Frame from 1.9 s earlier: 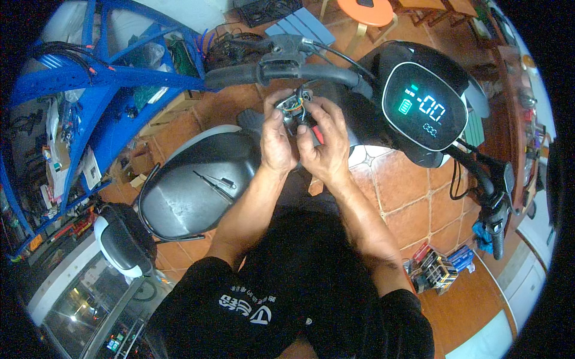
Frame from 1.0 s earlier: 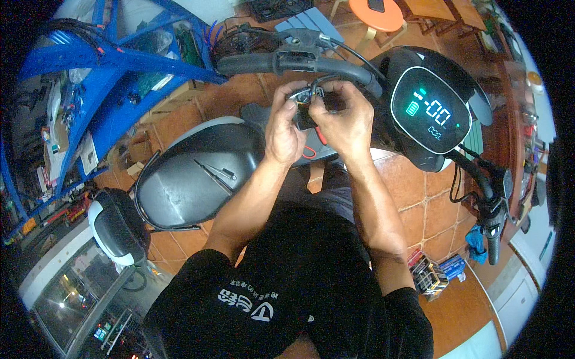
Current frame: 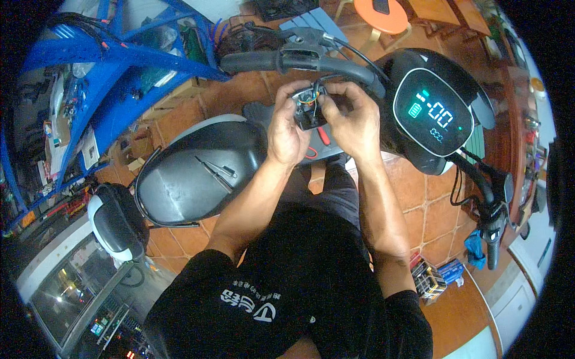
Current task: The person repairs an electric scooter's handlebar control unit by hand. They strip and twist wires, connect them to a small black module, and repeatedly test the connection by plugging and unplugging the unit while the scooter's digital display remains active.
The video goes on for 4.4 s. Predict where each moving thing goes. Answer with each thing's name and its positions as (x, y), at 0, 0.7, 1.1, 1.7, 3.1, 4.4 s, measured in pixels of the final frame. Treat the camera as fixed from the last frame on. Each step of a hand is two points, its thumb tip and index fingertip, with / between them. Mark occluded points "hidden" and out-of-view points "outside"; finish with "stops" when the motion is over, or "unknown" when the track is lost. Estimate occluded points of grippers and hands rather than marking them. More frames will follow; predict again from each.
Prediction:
black control unit housing with colored wires: (308, 107) (307, 103) (306, 106) (303, 100) (308, 94) (312, 102)
black plastic control unit cover: hidden hidden hidden (330, 118) (337, 114) (274, 107)
left hand: (287, 100)/(304, 82) (288, 95)/(306, 80) (284, 93)/(307, 82) (270, 82)/(310, 76) (275, 75)/(314, 70) (287, 89)/(312, 81)
right hand: (323, 99)/(327, 92) (322, 95)/(329, 87) (319, 96)/(328, 90) (358, 156)/(359, 153) (335, 122)/(341, 119) (342, 119)/(331, 110)

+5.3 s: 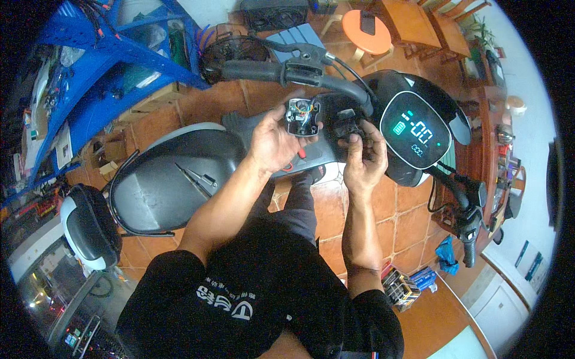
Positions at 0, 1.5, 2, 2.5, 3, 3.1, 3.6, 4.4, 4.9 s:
black plastic control unit cover: (346, 125) (327, 109) (319, 109) (301, 109) (313, 108) (312, 107) (303, 111) (301, 108) (305, 105)
left hand: (280, 104)/(303, 93) (280, 103)/(302, 89) (280, 105)/(300, 90) (283, 104)/(301, 90) (283, 106)/(305, 92) (283, 106)/(304, 92) (283, 103)/(301, 91) (302, 114)/(307, 96) (301, 114)/(299, 95)
right hand: (352, 136)/(359, 124) (343, 125)/(349, 122) (322, 127)/(332, 123) (305, 133)/(310, 127) (321, 130)/(330, 127) (320, 129)/(330, 125) (310, 137)/(315, 132) (307, 138)/(309, 129) (309, 132)/(315, 128)

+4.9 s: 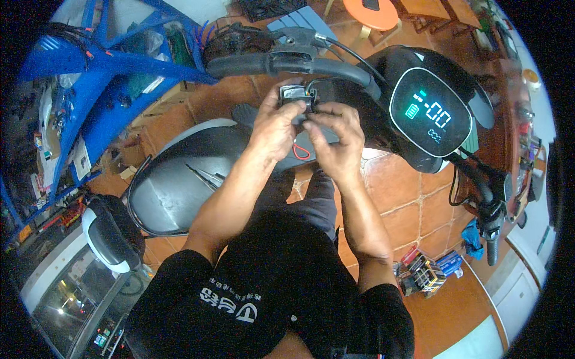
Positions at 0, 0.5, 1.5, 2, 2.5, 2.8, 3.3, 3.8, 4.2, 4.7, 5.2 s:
black plastic control unit cover: (294, 98) (292, 101) (289, 99) (291, 98) (293, 99) (295, 99) (296, 97) (295, 96) (293, 97) (295, 97) (291, 86)
left hand: (301, 104)/(297, 83) (299, 106)/(298, 81) (296, 106)/(297, 81) (293, 105)/(296, 80) (296, 122)/(296, 78) (298, 116)/(300, 89) (296, 112)/(296, 92) (293, 101)/(300, 89) (294, 99)/(299, 88) (294, 101)/(299, 91) (292, 92)/(300, 85)
right hand: (310, 124)/(317, 118) (313, 83)/(309, 88) (302, 109)/(304, 93) (300, 104)/(303, 91) (297, 101)/(301, 91) (297, 101)/(305, 91) (299, 101)/(305, 91) (306, 102)/(309, 88) (312, 108)/(311, 88) (304, 103)/(308, 98) (341, 139)/(341, 139)

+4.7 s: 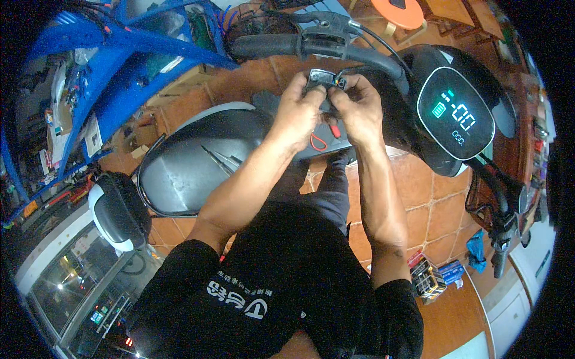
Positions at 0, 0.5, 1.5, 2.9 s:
black control unit housing with colored wires: (325, 87) (326, 79) (307, 78) (328, 82)
black plastic control unit cover: (321, 83) (319, 72) (303, 65) (326, 76)
left hand: (320, 87)/(326, 78) (320, 77)/(327, 71) (295, 67)/(315, 63) (306, 73)/(324, 62)
right hand: (329, 91)/(334, 86) (360, 133)/(359, 133) (346, 119)/(350, 121) (334, 97)/(337, 92)

